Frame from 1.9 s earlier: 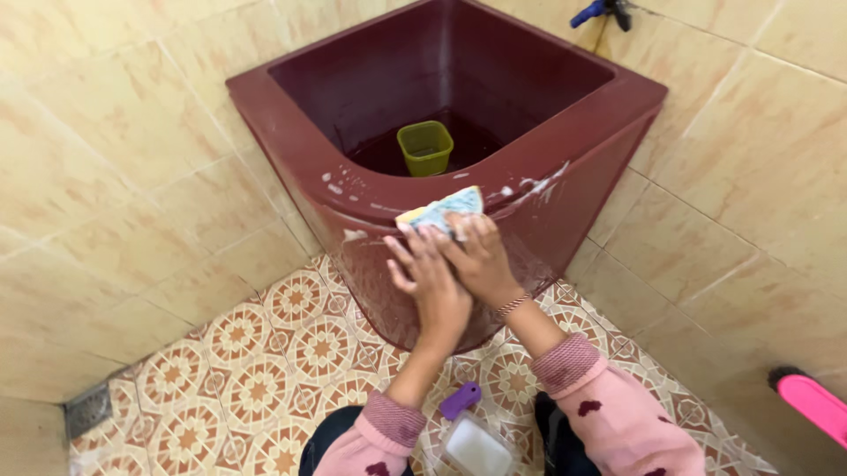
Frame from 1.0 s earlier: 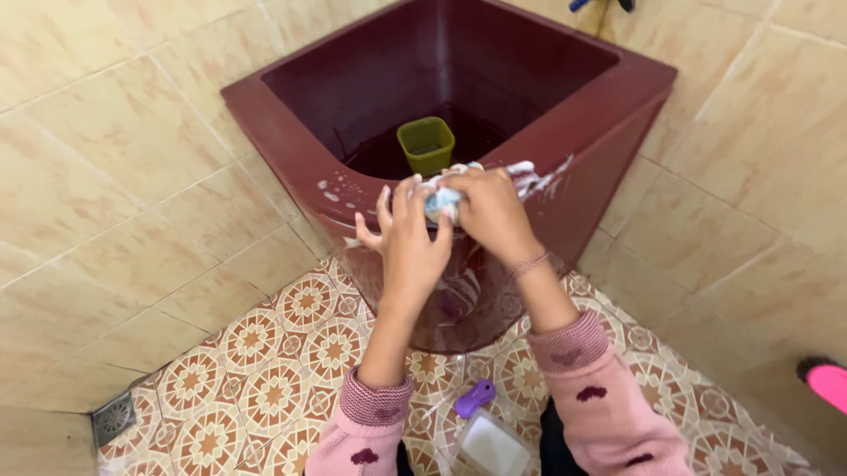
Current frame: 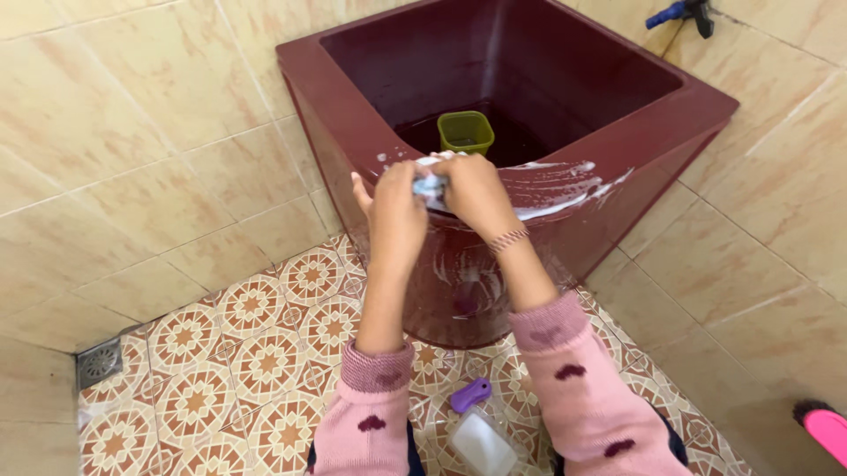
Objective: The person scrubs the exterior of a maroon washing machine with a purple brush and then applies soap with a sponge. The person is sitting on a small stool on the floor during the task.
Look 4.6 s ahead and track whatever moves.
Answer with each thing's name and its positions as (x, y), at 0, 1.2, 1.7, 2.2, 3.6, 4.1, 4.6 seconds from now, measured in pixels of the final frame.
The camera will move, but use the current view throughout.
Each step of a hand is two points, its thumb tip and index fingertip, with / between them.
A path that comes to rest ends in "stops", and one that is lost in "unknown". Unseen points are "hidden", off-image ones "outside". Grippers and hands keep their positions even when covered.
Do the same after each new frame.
soapy blue and yellow sponge: (430, 181) (382, 202) (430, 256) (476, 241) (541, 222) (598, 196) (600, 164)
left hand: (414, 196)/(424, 177) (370, 233)/(362, 216) (434, 280)/(438, 282) (458, 268)/(457, 260) (508, 245)/(509, 215) (502, 252)/(513, 222) (495, 243)/(506, 213)
right hand: (448, 181)/(433, 174) (390, 228)/(381, 210) (441, 280)/(431, 269) (487, 261)/(472, 251) (555, 235)/(540, 225) (605, 215)/(602, 199) (620, 182)/(608, 159)

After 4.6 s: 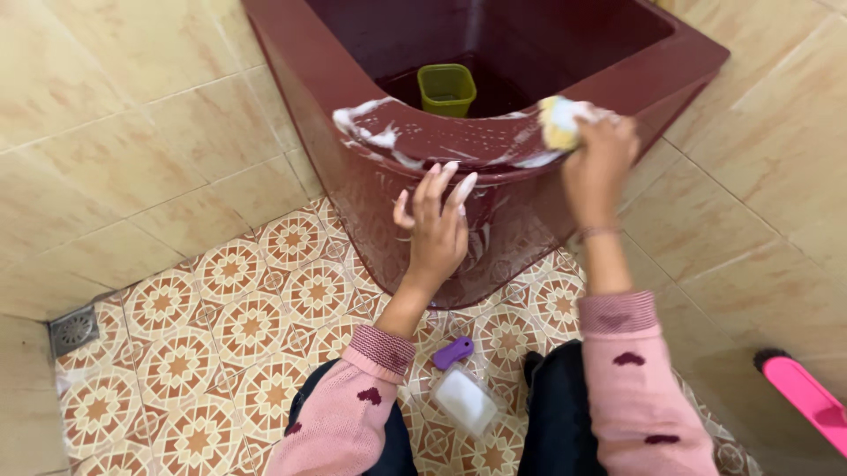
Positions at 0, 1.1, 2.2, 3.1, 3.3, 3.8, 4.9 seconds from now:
soapy blue and yellow sponge: (566, 123) (405, 135) (495, 171) (511, 173) (488, 188) (415, 196) (496, 220)
left hand: (460, 207)/(471, 175) (400, 169)/(397, 144) (465, 181)/(477, 176) (483, 199)/(497, 183) (456, 194)/(470, 184) (407, 200)/(402, 187) (480, 236)/(484, 228)
right hand: (586, 142)/(574, 117) (414, 159)/(416, 143) (497, 183)/(500, 171) (520, 188)/(524, 175) (494, 205)/(497, 189) (434, 212)/(426, 201) (508, 225)/(506, 219)

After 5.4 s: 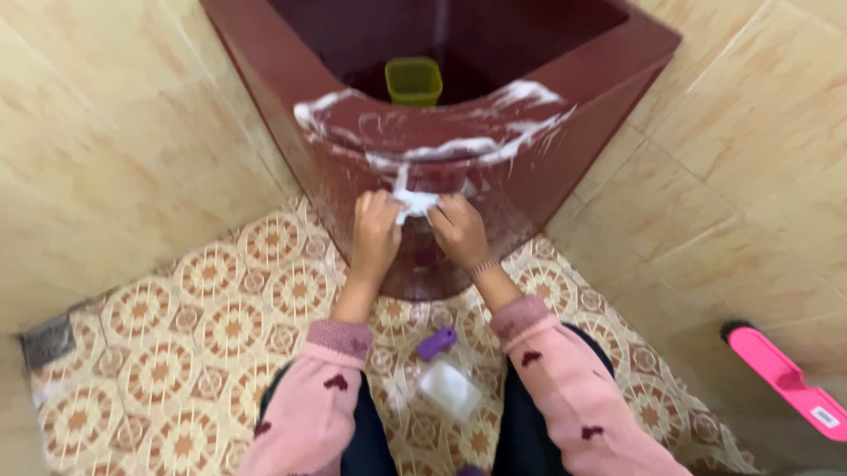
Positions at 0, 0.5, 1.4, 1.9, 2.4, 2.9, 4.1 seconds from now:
soapy blue and yellow sponge: (416, 204) (386, 208) (339, 183) (337, 190) (365, 211) (411, 215) (497, 188)
left hand: (396, 214)/(405, 204) (373, 214)/(375, 204) (320, 188)/(321, 176) (321, 192)/(324, 181) (354, 214)/(348, 206) (383, 231)/(383, 217) (476, 206)/(476, 207)
right hand: (431, 212)/(429, 206) (405, 223)/(400, 215) (361, 209)/(350, 196) (356, 213)/(348, 207) (385, 226)/(375, 224) (433, 225)/(421, 218) (513, 191)/(513, 182)

